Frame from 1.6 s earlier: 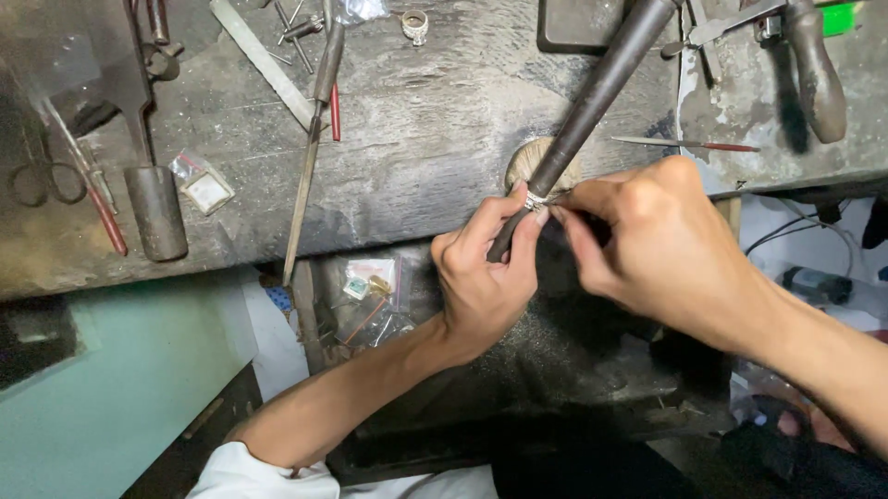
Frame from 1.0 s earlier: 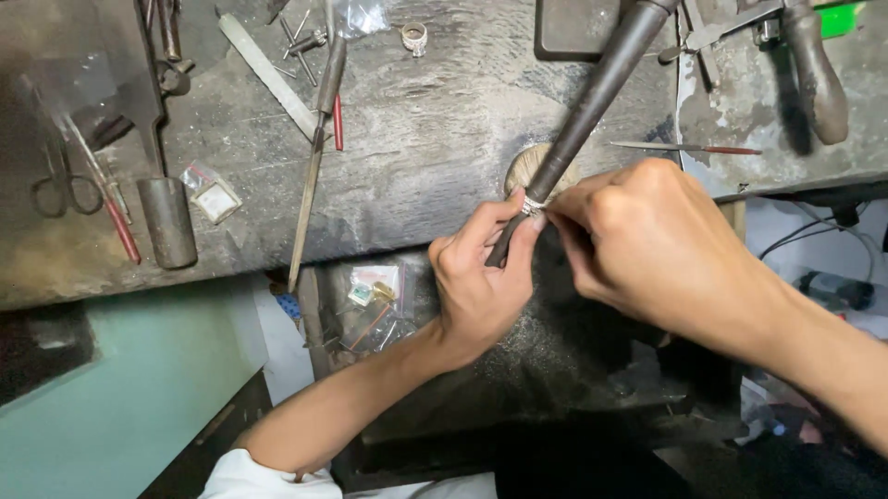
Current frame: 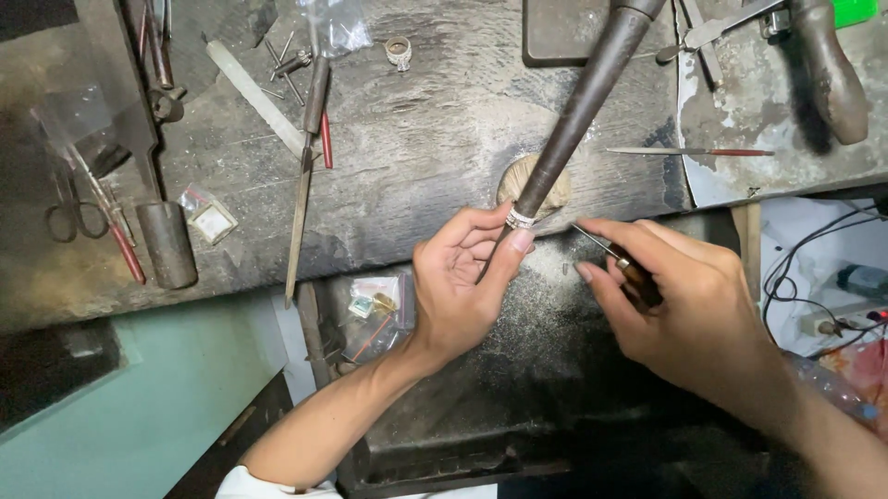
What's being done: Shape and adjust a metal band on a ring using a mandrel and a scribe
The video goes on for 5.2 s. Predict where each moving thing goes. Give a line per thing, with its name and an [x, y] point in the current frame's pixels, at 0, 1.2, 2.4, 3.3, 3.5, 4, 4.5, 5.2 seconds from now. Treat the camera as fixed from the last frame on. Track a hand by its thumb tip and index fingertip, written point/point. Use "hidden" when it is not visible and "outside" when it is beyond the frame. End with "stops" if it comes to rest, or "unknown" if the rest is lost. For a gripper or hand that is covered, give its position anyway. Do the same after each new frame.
dark tapered ring mandrel: [577, 121] [588, 109] [604, 108] [600, 109] [599, 111] [597, 110] [598, 114] [589, 119]
scribe with wooden bulb handle: [620, 258] [585, 254] [582, 255] [545, 237] [544, 238] [565, 241] [566, 236] [568, 230]
left hand: [526, 241]/[521, 217] [523, 240]/[511, 208] stops
right hand: [584, 273]/[578, 228] [557, 244]/[534, 219] [554, 250]/[527, 218] [556, 259]/[579, 268] [558, 271]/[575, 263] [556, 241]/[567, 259] [559, 269]/[573, 251] [558, 246]/[561, 255]

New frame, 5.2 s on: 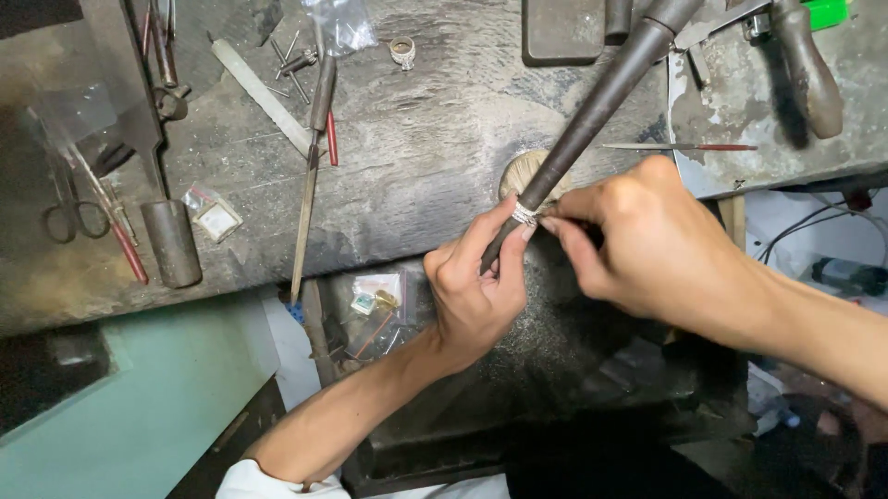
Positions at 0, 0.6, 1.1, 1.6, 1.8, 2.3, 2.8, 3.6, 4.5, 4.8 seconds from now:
dark tapered ring mandrel: [592, 114] [600, 116] [602, 109] [600, 104] [614, 114] [660, 295] [613, 316] [611, 311] [567, 361] [563, 367]
silver band ring: [524, 215] [526, 215] [524, 212] [522, 213] [519, 226] [540, 331] [525, 329] [525, 320] [533, 335] [529, 339]
scribe with wooden bulb handle: [572, 220] [586, 232] [631, 244] [611, 286] [608, 286] [613, 290] stops
left hand: [522, 229]/[514, 204] [526, 231]/[518, 201] [527, 232]/[518, 207] [517, 227]/[520, 217] [514, 238]/[516, 227] [537, 348]/[541, 334] [540, 349]/[532, 321] [542, 336]/[532, 309] [507, 357]/[478, 310] [527, 339]/[534, 292]
right hand: [563, 236]/[566, 245] [566, 236]/[560, 226] [626, 256]/[610, 217] [602, 286]/[590, 278] [595, 286]/[591, 273] [615, 322]/[625, 269] [590, 340]/[580, 283] [592, 342]/[585, 282] [598, 401]/[569, 357] [591, 408]/[554, 373]

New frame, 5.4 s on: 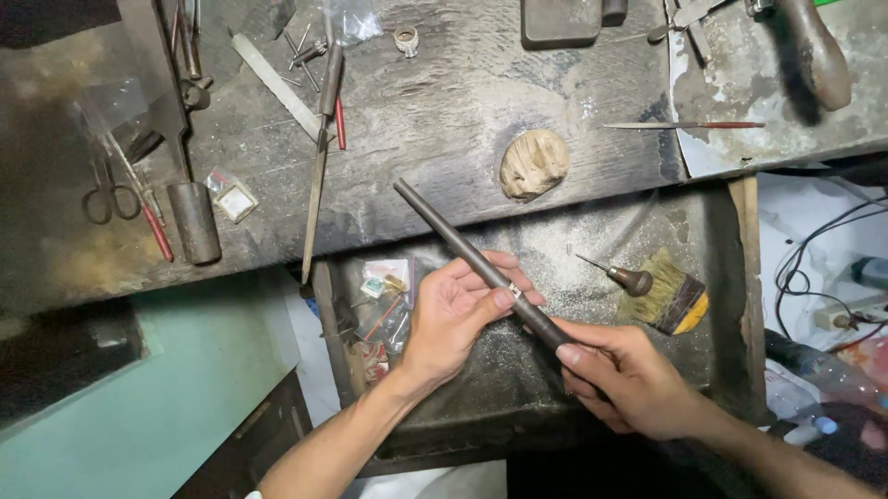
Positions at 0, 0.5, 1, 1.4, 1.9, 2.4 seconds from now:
dark tapered ring mandrel: [545, 330] [543, 318] [548, 313] [602, 352] [657, 367] [703, 291]
silver band ring: [512, 292] [509, 289] [491, 275] [460, 261] [456, 260] [531, 217]
left hand: [515, 297]/[516, 266] [513, 296]/[512, 263] [489, 279]/[488, 249] [455, 262]/[457, 234] [451, 261]/[449, 236] [541, 247]/[532, 194]
right hand: [563, 354]/[527, 317] [561, 358]/[548, 305] [586, 355]/[577, 311] [678, 416]/[648, 373] [699, 430]/[697, 384] [689, 309]/[709, 292]

